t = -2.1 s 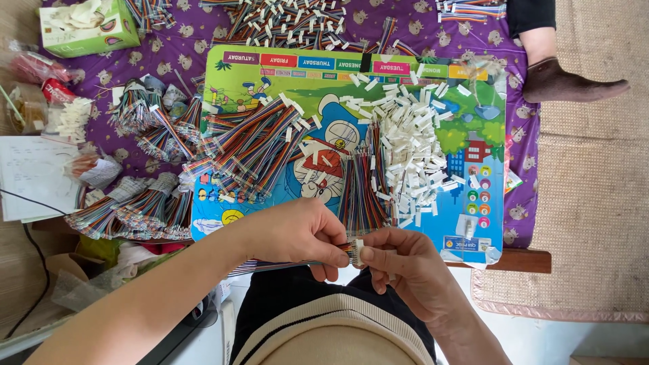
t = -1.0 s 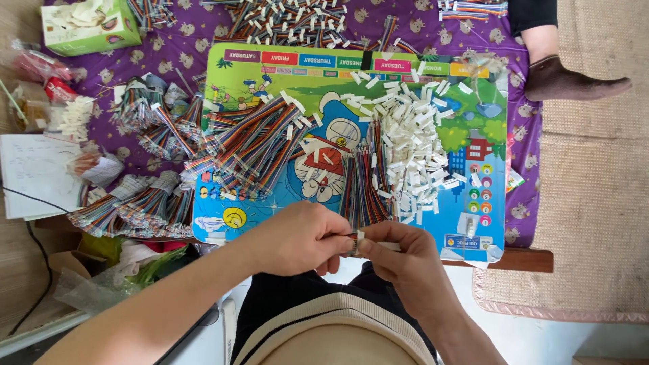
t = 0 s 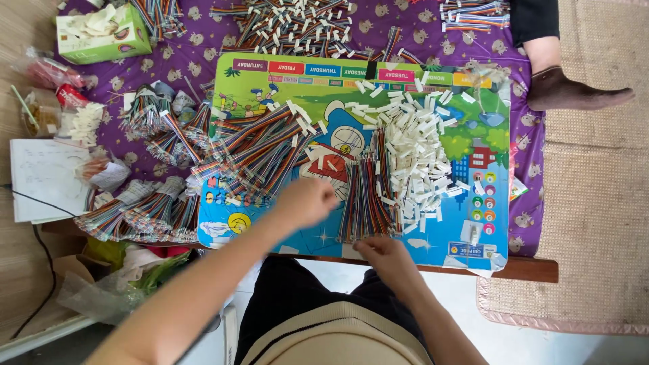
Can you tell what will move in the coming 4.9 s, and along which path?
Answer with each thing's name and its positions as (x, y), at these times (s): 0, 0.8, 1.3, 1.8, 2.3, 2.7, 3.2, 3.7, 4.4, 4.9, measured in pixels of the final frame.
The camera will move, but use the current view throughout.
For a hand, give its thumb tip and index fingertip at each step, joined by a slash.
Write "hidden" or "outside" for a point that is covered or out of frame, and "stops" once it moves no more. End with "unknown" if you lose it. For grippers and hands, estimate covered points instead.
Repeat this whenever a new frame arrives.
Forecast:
rainbow ribbon cable: hidden (350, 198) (349, 188) (341, 208) (332, 257) (333, 266) (330, 275) (327, 273) (322, 260) (313, 252)
left hand: (335, 203)/(328, 206) (331, 193)/(365, 216) (360, 227)/(371, 223) (345, 177)/(354, 183) (375, 218)/(369, 238) (376, 235)/(367, 255) (368, 240)/(362, 255) (367, 241)/(365, 255) (360, 226)/(366, 236) (353, 218)/(356, 230)
right hand: (357, 247)/(356, 247) (359, 233)/(370, 246) (352, 242)/(365, 255) (350, 258)/(365, 270) (375, 206)/(364, 208) (377, 215)/(369, 212) (374, 218)/(363, 214) (369, 217)/(365, 225) (369, 211)/(353, 212) (384, 216)/(354, 202)

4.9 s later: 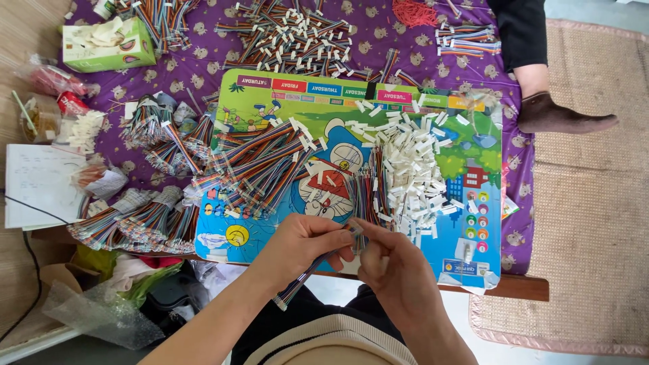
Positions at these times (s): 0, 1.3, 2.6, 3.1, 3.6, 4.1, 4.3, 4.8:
rainbow ribbon cable: (312, 269) (310, 288) (290, 277) (288, 280) (278, 287) (335, 276) (340, 268) (330, 259)
white plastic connector: hidden (359, 262) (362, 275) (359, 281) (356, 269) (354, 270) (359, 263) (360, 261)
left hand: (352, 236)/(355, 248) (354, 269)/(357, 278) (350, 281)/(340, 291) (349, 287)/(340, 296) (352, 279)/(339, 291) (346, 272)/(327, 295) (353, 267)/(333, 288) (354, 268)/(350, 262)
right hand: (381, 235)/(353, 220) (363, 266)/(357, 257) (367, 281)/(358, 267) (364, 285)/(356, 277) (357, 274)/(354, 269) (353, 275)/(349, 272) (360, 269)/(356, 264) (362, 267)/(360, 259)

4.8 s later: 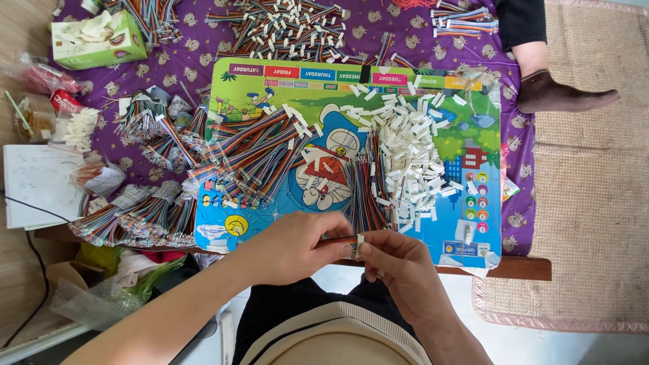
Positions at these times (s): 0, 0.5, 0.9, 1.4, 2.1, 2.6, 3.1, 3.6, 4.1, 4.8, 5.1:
rainbow ribbon cable: (330, 241) (268, 226) (268, 233) (346, 255) hidden hidden hidden hidden hidden hidden hidden
rainbow ribbon cable: hidden hidden hidden hidden hidden (373, 195) (383, 185) (342, 197) (335, 253) (326, 271) (327, 271)
left hand: (353, 249)/(349, 244) (352, 247)/(346, 239) (354, 251)/(344, 249) (347, 257)/(334, 262) (328, 195)/(327, 181) (356, 214)/(367, 218) (378, 223)/(387, 220) (341, 153)/(354, 157) (369, 219)/(368, 233) (363, 236)/(354, 252) (362, 239)/(366, 246)
right hand: (363, 249)/(360, 241) (368, 245)/(365, 239) (368, 247)/(366, 242) (359, 255)/(355, 249) (358, 233)/(382, 225) (382, 226)/(394, 237) (378, 230)/(372, 243) (356, 245)/(347, 261) (371, 194)/(358, 202) (368, 205)/(377, 234) (368, 205)/(375, 226)

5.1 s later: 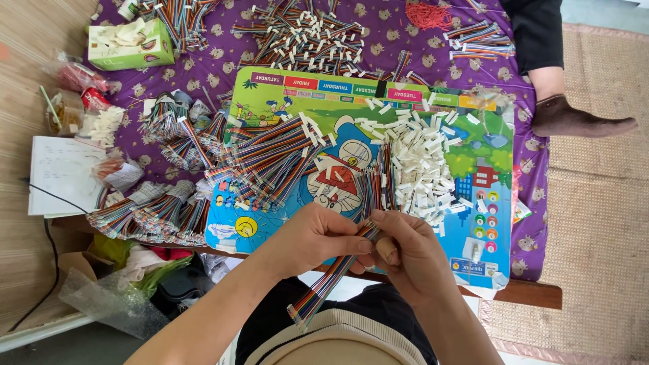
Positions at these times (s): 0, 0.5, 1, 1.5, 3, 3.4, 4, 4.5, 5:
rainbow ribbon cable: (333, 276) (328, 274) (323, 270) (328, 265) (312, 257) (316, 268) (319, 265) (306, 270) (305, 268)
white plastic connector: hidden hidden hidden hidden (369, 229) (369, 238) (371, 246) (371, 254) (370, 255)
left hand: (370, 246)/(373, 254) (364, 240)/(365, 250) (362, 237)/(364, 245) (367, 233)/(369, 242) (357, 225)/(360, 239) (362, 245)/(369, 251) (361, 251)/(369, 253) (357, 260)/(359, 269) (358, 258)/(357, 270)
right hand: (378, 215)/(383, 236) (379, 215)/(393, 254) (375, 212)/(373, 239) (375, 206)/(382, 238) (374, 233)/(369, 208) (373, 231)/(377, 235) (372, 253)/(362, 242) (376, 253)/(366, 244) (377, 254)/(365, 246)

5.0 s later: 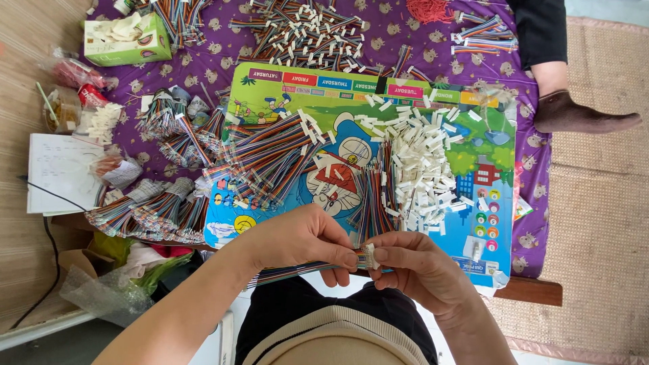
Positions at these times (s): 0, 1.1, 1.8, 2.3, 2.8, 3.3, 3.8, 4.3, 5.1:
rainbow ribbon cable: (304, 270) (351, 246) (346, 232) (271, 185) hidden hidden hidden hidden hidden
white plastic connector: (370, 255) (365, 244) (370, 233) (332, 156) hidden hidden hidden hidden hidden
rainbow ribbon cable: hidden hidden hidden hidden hidden hidden hidden (372, 205) (400, 185)
handful of white plastic connectors: hidden hidden hidden hidden (432, 203) (437, 201) (465, 202) (450, 216) (404, 266)
left hand: (358, 260)/(358, 272) (359, 249)/(350, 263) (353, 239)/(338, 254) (319, 170)/(319, 180) (333, 192)/(325, 164) (354, 190)/(342, 167) (383, 239)/(377, 214) (391, 198)/(394, 191) (377, 218)/(381, 226)
right hand: (377, 255)/(365, 247) (365, 247)/(363, 244) (372, 237)/(369, 233) (423, 192)/(427, 185) (412, 203)/(429, 200) (423, 197)/(430, 205) (472, 179)/(461, 183) (454, 194)/(438, 191) (392, 230)/(363, 235)

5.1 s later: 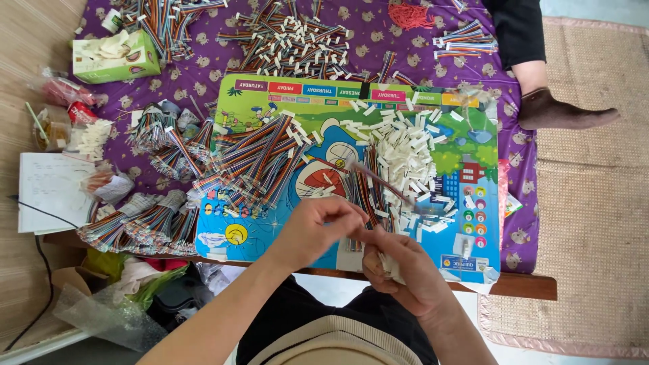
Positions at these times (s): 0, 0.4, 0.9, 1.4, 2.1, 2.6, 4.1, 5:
rainbow ribbon cable: (385, 186) (387, 199) (376, 200) (345, 186) (352, 193) (352, 210) (323, 282) (321, 263)
handful of white plastic connectors: (389, 264) (405, 247) (422, 228) hidden hidden hidden hidden (391, 255)
left hand: (359, 218)/(364, 226) (349, 215)/(343, 233) (349, 194)/(368, 172) (371, 212)/(388, 220) (373, 244)/(380, 235) (362, 211)/(373, 222) (370, 247)/(373, 253) (357, 239)/(360, 253)
right hand: (377, 229)/(349, 235) (401, 213)/(405, 212) (399, 221)/(403, 218) (363, 236)/(370, 255) (367, 247)/(364, 266) (361, 264)/(366, 284) (369, 224)/(359, 236) (382, 218)/(359, 211)

